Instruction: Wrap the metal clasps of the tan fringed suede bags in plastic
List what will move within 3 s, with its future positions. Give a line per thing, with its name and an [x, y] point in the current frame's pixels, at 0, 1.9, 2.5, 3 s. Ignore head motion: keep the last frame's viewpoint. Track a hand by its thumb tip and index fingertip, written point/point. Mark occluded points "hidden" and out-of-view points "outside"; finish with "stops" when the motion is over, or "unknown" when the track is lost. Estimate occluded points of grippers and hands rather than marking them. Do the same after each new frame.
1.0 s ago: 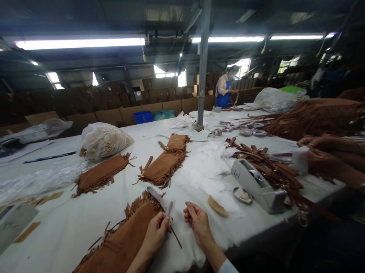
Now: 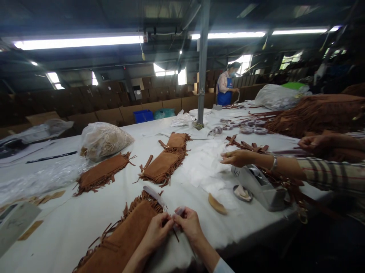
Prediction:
tan fringed suede bag: [122, 243] [137, 221] [112, 256] [107, 260]
translucent plastic wrap: [179, 212] [173, 217] [174, 212] [171, 210]
right hand: [172, 214]/[176, 213] [291, 204]/[287, 209] [268, 223]/[267, 226] [168, 216]/[171, 226]

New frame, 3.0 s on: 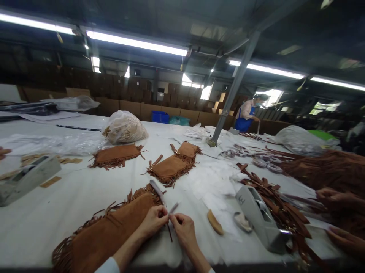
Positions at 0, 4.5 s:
tan fringed suede bag: [111, 230] [137, 210]
right hand: [170, 213]/[170, 224] [186, 212]/[181, 217]

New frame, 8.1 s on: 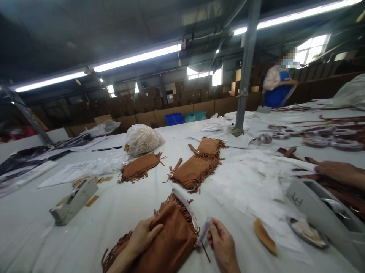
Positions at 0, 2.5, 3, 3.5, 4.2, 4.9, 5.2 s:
tan fringed suede bag: [163, 243] [121, 188] stops
tan fringed suede bag: [193, 171] [193, 171] [193, 171] [183, 215] [182, 209] stops
right hand: [208, 220]/[205, 218] [312, 246]/[305, 239] [308, 241]/[301, 240] [311, 237]/[310, 234] [243, 201]/[243, 203] [218, 188]/[221, 190] [215, 182]/[216, 185]

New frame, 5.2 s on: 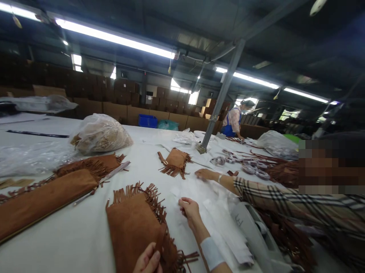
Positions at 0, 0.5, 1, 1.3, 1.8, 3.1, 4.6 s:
translucent plastic wrap: [180, 210] [167, 254] [185, 271] [192, 263] [191, 254] [187, 270] [163, 246]
right hand: [179, 200]/[179, 202] outside [180, 263]/outside [187, 255]/[187, 253] [187, 252]/[187, 249] [182, 268]/outside outside

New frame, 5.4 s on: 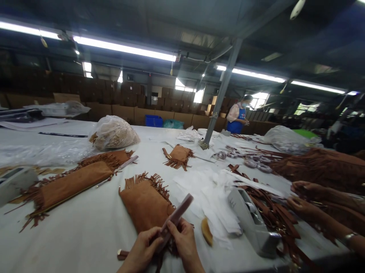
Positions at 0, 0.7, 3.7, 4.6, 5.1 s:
translucent plastic wrap: [176, 216] [172, 216] [161, 222] [163, 213] [163, 213]
left hand: [164, 237]/[168, 238] [161, 234]/[161, 237] [158, 242]/[156, 243] [158, 235]/[158, 241] [156, 231]/[150, 230]
right hand: [169, 220]/[168, 221] [160, 233]/[162, 228] [284, 271]/outside [159, 230]/[161, 239] [157, 229]/[160, 239]

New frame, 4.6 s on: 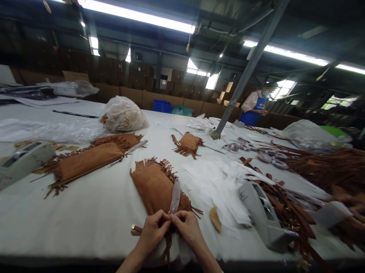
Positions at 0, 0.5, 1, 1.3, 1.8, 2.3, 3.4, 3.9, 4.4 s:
tan fringed suede bag: [157, 190] [157, 190] [157, 189] [157, 190] [157, 191] [159, 190] [159, 192] [150, 190] [130, 205]
translucent plastic wrap: [175, 199] [175, 199] [176, 200] [174, 197] [168, 194] [176, 195] [167, 197] [160, 192] [151, 199]
left hand: [170, 219]/[170, 224] [169, 215]/[162, 213] [168, 210]/[167, 215] [169, 216]/[166, 216] [167, 213]/[166, 215] [168, 213]/[163, 206] [164, 214]/[163, 200] [142, 238]/[143, 244] [166, 243]/[163, 252]
right hand: [171, 215]/[172, 222] [169, 213]/[171, 222] [169, 214]/[170, 219] [169, 216]/[169, 222] [173, 215]/[172, 209] [170, 212]/[169, 211] [181, 209]/[179, 201] [167, 211]/[164, 201] [164, 259]/[163, 239]

